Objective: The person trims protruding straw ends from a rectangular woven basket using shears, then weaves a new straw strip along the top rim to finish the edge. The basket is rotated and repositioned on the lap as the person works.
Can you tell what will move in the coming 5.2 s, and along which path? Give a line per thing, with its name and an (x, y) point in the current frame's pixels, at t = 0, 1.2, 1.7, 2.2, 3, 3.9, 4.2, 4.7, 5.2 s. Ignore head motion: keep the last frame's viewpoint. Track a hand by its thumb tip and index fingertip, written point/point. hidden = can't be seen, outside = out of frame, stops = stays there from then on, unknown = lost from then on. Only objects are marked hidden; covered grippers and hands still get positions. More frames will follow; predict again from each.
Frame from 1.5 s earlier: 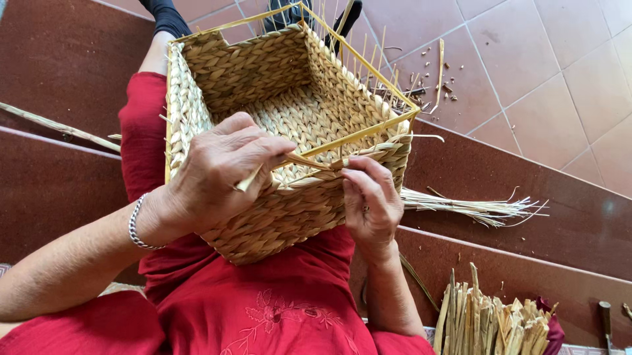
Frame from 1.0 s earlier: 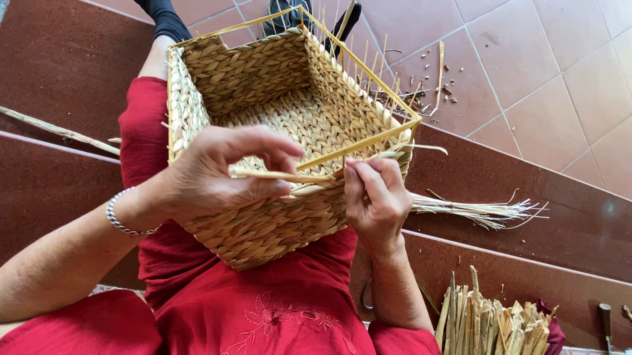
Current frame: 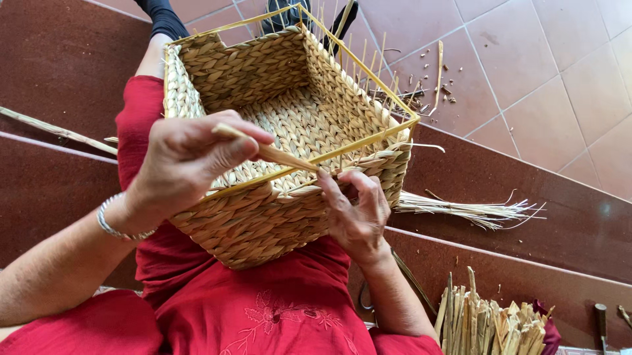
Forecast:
flat straw weaving strip: (272, 152) (293, 120) (286, 131) (322, 106) (312, 119) (320, 145) stops
left hand: (252, 147)/(267, 136) (295, 114)/(297, 131) (274, 121)/(283, 121) (318, 89)/(325, 88) (303, 114)/(318, 102) (323, 172)/(325, 170) (317, 174)/(308, 182) (322, 172)/(311, 181) (324, 169)/(317, 181)
right hand: (326, 187)/(324, 173) (342, 180)/(340, 166) (336, 182)/(342, 168) (330, 173)/(334, 165) (337, 190)/(335, 179) (335, 205)/(324, 186) (335, 202)/(327, 186) (328, 182)/(336, 178) (333, 181)/(335, 178)

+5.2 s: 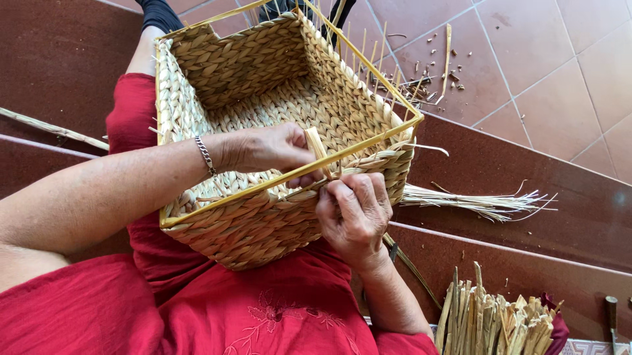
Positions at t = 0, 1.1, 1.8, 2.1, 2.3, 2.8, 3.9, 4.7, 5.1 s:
flat straw weaving strip: (317, 148) (324, 219) (318, 229) (316, 229) (318, 230) (318, 232) (332, 193) (310, 128) (307, 138)
left hand: (322, 172)/(315, 184) (319, 170)/(322, 174) (320, 175)/(321, 177) (317, 185)/(315, 186) (311, 198)/(318, 189) (315, 195)/(318, 180) (317, 176)/(312, 177) (311, 128)/(311, 94) (300, 139)/(307, 127)
right hand: (331, 187)/(332, 184) (340, 256)/(343, 253) (319, 228)/(320, 242) (318, 229)/(322, 241) (328, 228)/(323, 235) (319, 214)/(324, 226) (375, 196)/(357, 191) (340, 191)/(333, 179) (334, 202)/(323, 189)

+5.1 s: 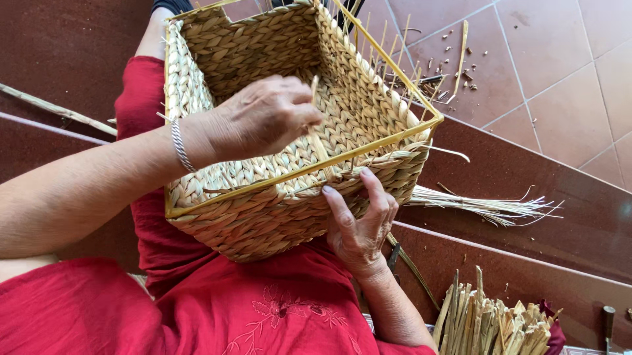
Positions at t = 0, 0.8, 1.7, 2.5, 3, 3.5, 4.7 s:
flat straw weaving strip: (315, 133) (323, 157) (326, 213) (315, 221) (302, 221) (276, 174) (283, 200)
left hand: (308, 133)/(315, 121) (329, 173)/(331, 168) (323, 170)/(331, 168) (287, 259)/(308, 243) (282, 253)/(297, 233) (258, 175)/(246, 186) (270, 205)/(294, 185)
right hand: (338, 200)/(328, 187) (336, 202)/(327, 189) (332, 237)/(336, 241) (346, 182)/(338, 171) (341, 184)/(331, 169) (330, 190)/(316, 173) (309, 204)/(303, 190)

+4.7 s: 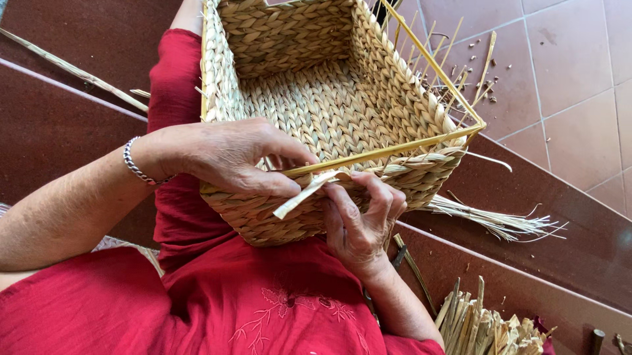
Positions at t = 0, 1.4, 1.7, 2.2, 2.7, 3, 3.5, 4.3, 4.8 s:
flat straw weaving strip: (306, 193) (299, 172) (289, 178) (292, 173) (343, 161) (324, 157) (317, 158) (343, 166) (343, 170)
left hand: (299, 198)/(322, 180) (283, 186)/(309, 175) (301, 166)/(322, 166) (316, 151)/(338, 149) (330, 154)/(339, 151) (313, 146)/(324, 149) (307, 168)/(315, 159) (340, 172)/(349, 170) (336, 174)/(340, 177)
right hand: (331, 200)/(330, 185) (329, 197)/(318, 184) (336, 206)/(321, 195) (348, 194)/(338, 175) (318, 185)/(341, 164) (338, 198)/(344, 186) (347, 198)/(345, 187) (346, 200)/(340, 188) (340, 198)/(352, 191)

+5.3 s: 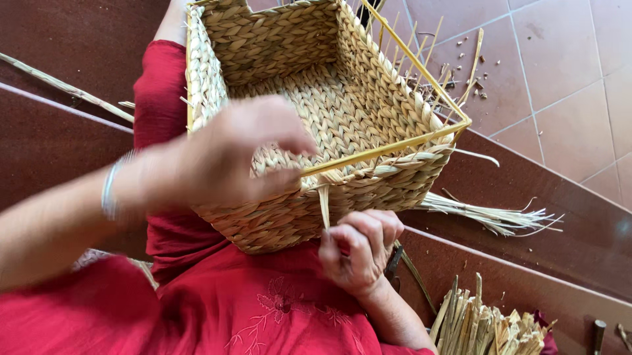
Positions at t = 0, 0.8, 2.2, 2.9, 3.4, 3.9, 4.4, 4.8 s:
flat straw weaving strip: (325, 207) (316, 207) (314, 172) (314, 179) (317, 176) (316, 183) (306, 199) (304, 221)
left hand: (291, 173)/(306, 153) (277, 253)/(297, 239) (309, 161)/(319, 157) (296, 179)/(308, 177) (302, 176)/(315, 172) (301, 186)/(303, 185) (304, 178)/(318, 174) (274, 232)/(296, 209)
right hand: (328, 227)/(333, 231) (329, 180)/(330, 174) (303, 194)/(320, 172) (317, 207)/(309, 196) (316, 208)/(307, 198) (315, 208)/(307, 201) (312, 209)/(314, 207) (304, 230)/(310, 231)

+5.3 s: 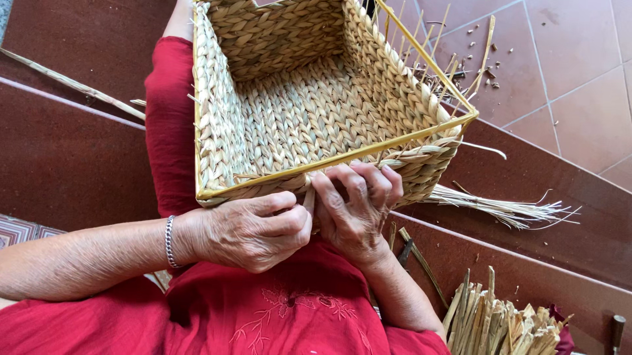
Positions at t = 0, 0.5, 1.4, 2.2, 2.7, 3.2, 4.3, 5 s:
flat straw weaving strip: (309, 200) (322, 174) (308, 172) (315, 178) (312, 185) (307, 195) (311, 195) (307, 189)
left hand: (281, 241)/(301, 224) (316, 173)/(309, 166) (300, 168)/(315, 165) (311, 172)/(320, 171) (307, 177)/(314, 181) (302, 175)/(321, 162) (284, 193)/(281, 177) (282, 191)/(279, 176)
right hand: (320, 191)/(316, 174) (327, 194)/(323, 187) (325, 201)/(323, 196) (316, 201)/(315, 190) (316, 201)/(321, 195) (311, 201)/(313, 202) (313, 197)/(315, 199) (305, 204)/(297, 195)

